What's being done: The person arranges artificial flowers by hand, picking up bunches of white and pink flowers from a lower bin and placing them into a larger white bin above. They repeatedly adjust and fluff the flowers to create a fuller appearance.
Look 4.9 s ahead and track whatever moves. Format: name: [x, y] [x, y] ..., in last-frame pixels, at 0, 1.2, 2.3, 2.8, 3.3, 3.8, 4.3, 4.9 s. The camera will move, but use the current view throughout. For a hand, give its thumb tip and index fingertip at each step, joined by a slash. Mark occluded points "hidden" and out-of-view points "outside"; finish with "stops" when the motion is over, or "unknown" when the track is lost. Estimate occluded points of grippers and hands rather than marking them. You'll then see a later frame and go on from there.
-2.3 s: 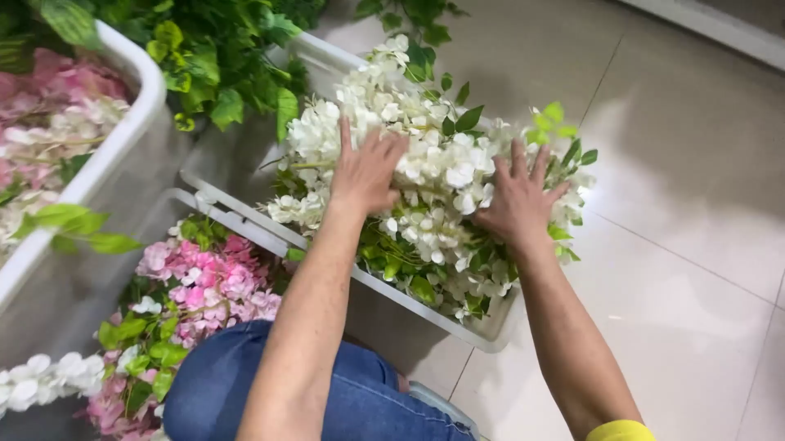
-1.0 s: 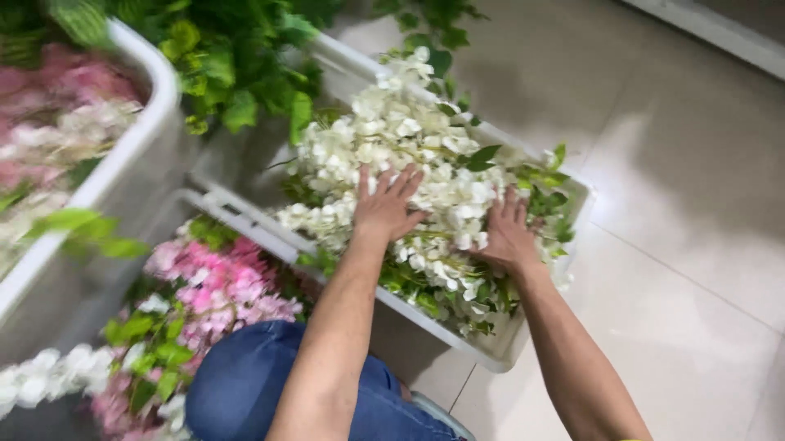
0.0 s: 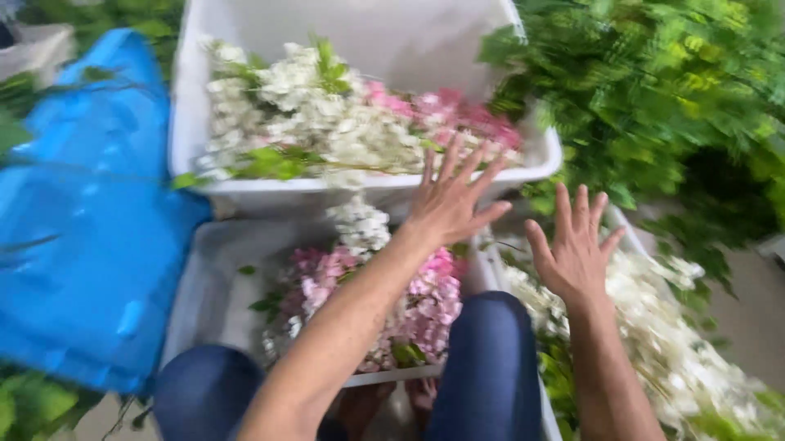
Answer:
white wisteria stem with green leaves: hidden [331, 134] [308, 83] [337, 153] [339, 144] [311, 145] [377, 133] [388, 156]
left hand: [510, 204]/[507, 158] [311, 169]/[315, 159] [344, 179]/[344, 146] [341, 181]/[333, 165] [343, 161]/[322, 134] [331, 164]/[320, 153] [363, 230]/[365, 233] [382, 202]/[383, 181]
right hand: [526, 224]/[559, 187] [366, 176]/[367, 171] [404, 128]/[407, 124] [409, 172]/[411, 169] [381, 159]/[369, 144] [361, 231]/[365, 229] [394, 147]/[405, 145] [392, 155]/[406, 152]

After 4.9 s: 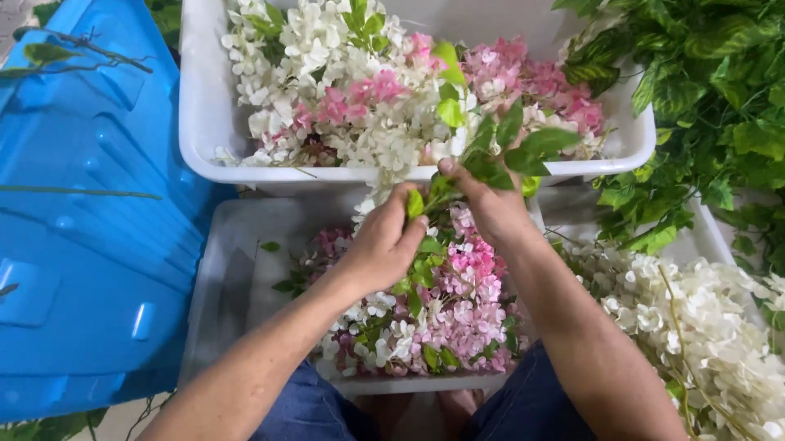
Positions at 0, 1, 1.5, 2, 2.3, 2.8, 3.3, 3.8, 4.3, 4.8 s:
white wisteria stem with green leaves: [435, 165] [418, 214] [412, 220] [418, 218] [422, 204] [395, 170] [374, 166] [384, 128] [382, 132] [357, 137]
pink blossom strand: [352, 102] [356, 138] [358, 145] [373, 140] [310, 129] stops
left hand: [425, 226]/[426, 195] [409, 267]/[417, 280] [407, 271]/[404, 289] [408, 270]/[408, 281] [386, 244]/[404, 251] [328, 178]/[333, 198] [292, 156]/[298, 192] [296, 157]/[310, 187] [309, 156]/[331, 177] [264, 153]/[287, 169]
right hand: [443, 166]/[459, 158] [444, 171]/[431, 169] [426, 181]/[429, 165] [469, 135]/[461, 125] [483, 142]/[468, 86] [458, 162]/[446, 134] [423, 208]/[428, 204] [456, 146]/[453, 156] [443, 158]/[405, 163] [409, 189]/[399, 209]

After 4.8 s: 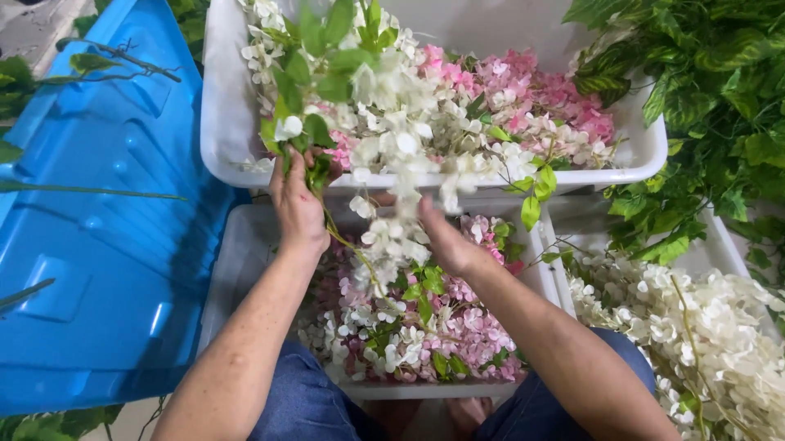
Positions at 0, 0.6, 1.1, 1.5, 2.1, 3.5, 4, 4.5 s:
white wisteria stem with green leaves: [374, 141] [406, 136] [458, 142] [412, 142] [430, 195] outside outside outside
left hand: [285, 155]/[306, 170] [383, 171]/[376, 157] [426, 257]/[430, 220] [381, 212]/[386, 209] [379, 242]/[381, 239] [654, 196]/[720, 166] outside outside/[780, 414]
right hand: [424, 192]/[412, 213] [374, 218]/[370, 242] [391, 196]/[400, 199] [434, 181]/[449, 155] [511, 147]/[494, 144] outside outside outside

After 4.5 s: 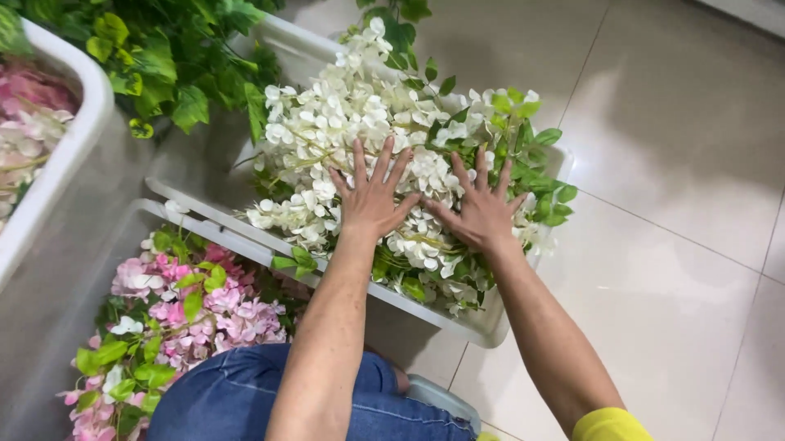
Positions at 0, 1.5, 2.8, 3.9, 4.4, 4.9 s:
white wisteria stem with green leaves: [423, 147] [431, 188] hidden hidden hidden hidden
left hand: [417, 193]/[409, 149] [467, 152]/[453, 64] outside outside outside outside
right hand: [420, 202]/[452, 155] [479, 139]/[518, 61] outside outside outside outside

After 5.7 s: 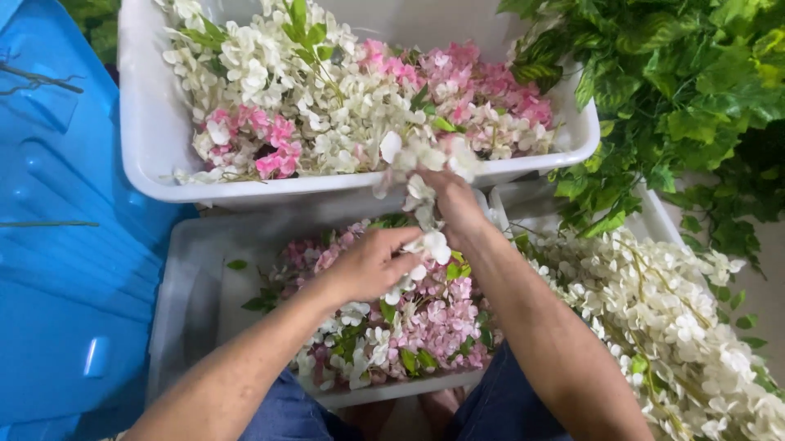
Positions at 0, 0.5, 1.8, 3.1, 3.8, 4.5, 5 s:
white wisteria blossom strand: [423, 202] [399, 190] [366, 213] [377, 214] [400, 185] [368, 232] [393, 227]
left hand: [420, 257]/[431, 245] [367, 184]/[387, 188] [351, 178]/[367, 196] [354, 180]/[372, 207] [366, 178]/[382, 208] [378, 196]/[380, 196] [411, 228]/[408, 217]
right hand: [419, 166]/[415, 176] [397, 182]/[399, 192] [374, 206]/[397, 136] [431, 166]/[434, 177] [504, 134]/[499, 152] [385, 287]/[370, 294] [402, 165]/[401, 173]

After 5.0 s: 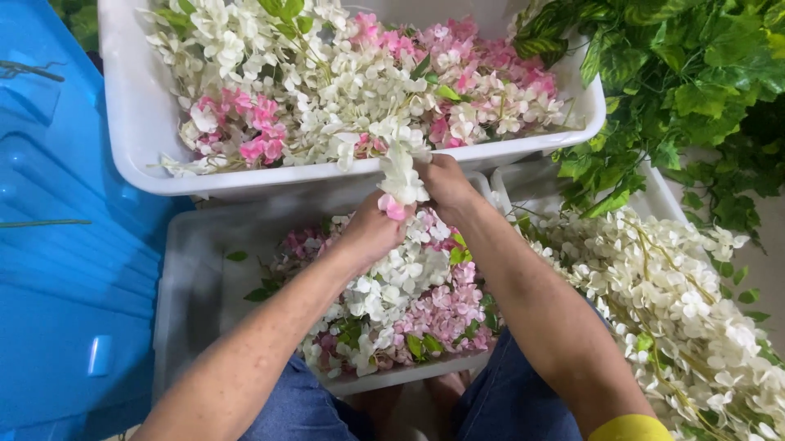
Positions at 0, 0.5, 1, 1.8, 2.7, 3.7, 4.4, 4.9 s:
white wisteria blossom strand: [395, 220] [391, 227] [389, 224] [382, 224] [359, 220] [391, 216] [381, 195] [364, 200]
left hand: [415, 221]/[410, 210] [363, 176]/[376, 189] [367, 169]/[371, 184] [359, 175]/[360, 186] [337, 163]/[366, 187] [398, 241]/[383, 197] [386, 205]/[381, 197] [393, 217]/[387, 216]
right hand: [402, 157]/[400, 165] [440, 143]/[433, 135] [424, 149]/[418, 148] [422, 171]/[411, 151] [415, 146]/[426, 107] [416, 215]/[402, 205] [403, 190]/[386, 195] [375, 211]/[369, 198]

